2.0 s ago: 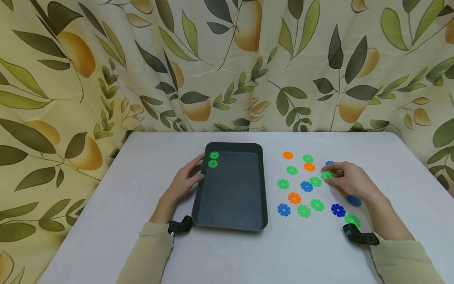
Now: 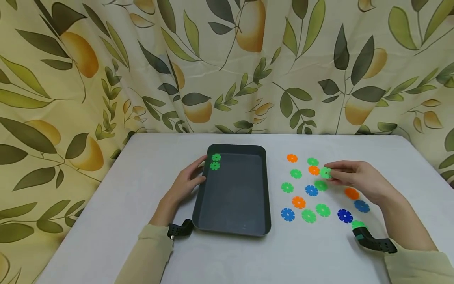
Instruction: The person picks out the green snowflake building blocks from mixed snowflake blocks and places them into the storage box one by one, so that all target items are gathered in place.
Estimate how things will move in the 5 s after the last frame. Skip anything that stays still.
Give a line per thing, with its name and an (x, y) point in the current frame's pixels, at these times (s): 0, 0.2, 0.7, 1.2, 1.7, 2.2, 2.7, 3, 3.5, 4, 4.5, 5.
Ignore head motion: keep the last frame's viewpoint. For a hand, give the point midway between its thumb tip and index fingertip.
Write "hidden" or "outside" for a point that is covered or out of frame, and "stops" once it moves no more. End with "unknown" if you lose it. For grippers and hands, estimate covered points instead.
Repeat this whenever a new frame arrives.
green snowflake block: (326, 173) (318, 169) (295, 162) (271, 155) (248, 155) (232, 157) (220, 161) (216, 165) (214, 171) (214, 174) stops
right hand: (334, 169) (327, 165) (305, 158) (280, 152) (259, 152) (242, 154) (230, 159) (226, 163) (223, 168) (223, 171) (223, 171) (223, 166)

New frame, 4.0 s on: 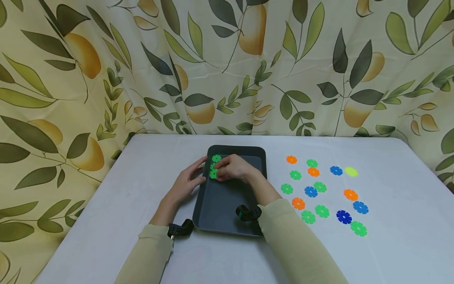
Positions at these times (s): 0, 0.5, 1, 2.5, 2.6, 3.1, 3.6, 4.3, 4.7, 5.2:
right hand: (223, 171) (223, 172) (224, 167) (250, 155) (256, 156) (281, 163) (313, 166) (328, 166) (329, 169) (331, 171)

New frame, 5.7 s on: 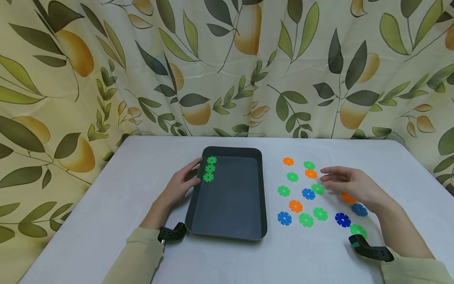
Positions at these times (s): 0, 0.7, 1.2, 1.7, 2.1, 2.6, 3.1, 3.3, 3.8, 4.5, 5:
green snowflake block: (318, 189) (318, 189) (318, 189) (318, 189) (317, 188) (318, 188) (319, 188) (320, 188) (321, 187) (315, 179) (295, 169)
right hand: (328, 176) (327, 180) (323, 184) (321, 186) (322, 187) (321, 187) (323, 190) (324, 189) (328, 184) (322, 175) (303, 166)

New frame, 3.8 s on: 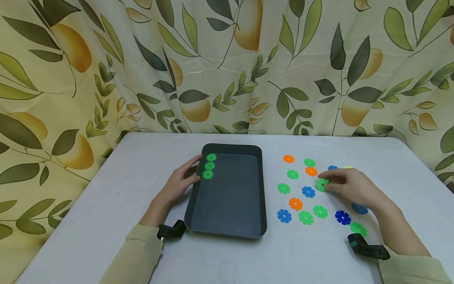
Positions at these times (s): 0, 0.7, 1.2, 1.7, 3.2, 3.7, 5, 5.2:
green snowflake block: (322, 185) (316, 177) (296, 167) (272, 164) (213, 171) (208, 179) (205, 183) (205, 183)
right hand: (328, 182) (322, 173) (303, 164) (279, 162) (222, 170) (218, 176) (216, 181) (217, 180)

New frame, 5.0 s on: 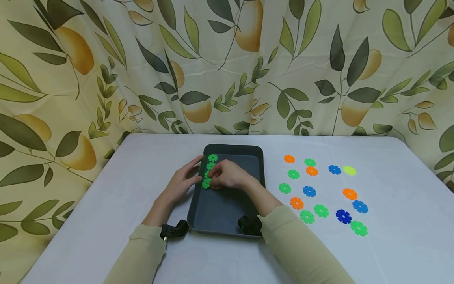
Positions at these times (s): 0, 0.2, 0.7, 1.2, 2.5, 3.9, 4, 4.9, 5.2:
right hand: (218, 181) (218, 180) (219, 179) (222, 176) (262, 164) (340, 184) (343, 186) (364, 207) (365, 213)

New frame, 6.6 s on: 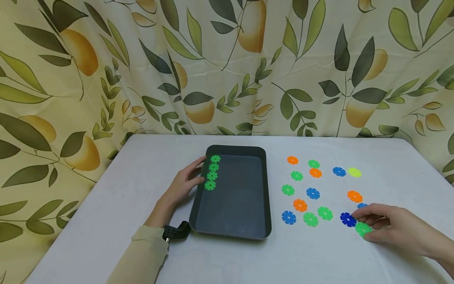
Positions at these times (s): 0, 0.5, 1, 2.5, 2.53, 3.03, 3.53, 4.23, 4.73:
green snowflake block: (364, 230) (364, 230) (365, 229) (357, 213) (356, 212) (339, 202) (319, 192) (298, 180) (283, 176)
right hand: (366, 226) (366, 227) (368, 229) (364, 208) (363, 207) (345, 198) (326, 187) (306, 175) (290, 172)

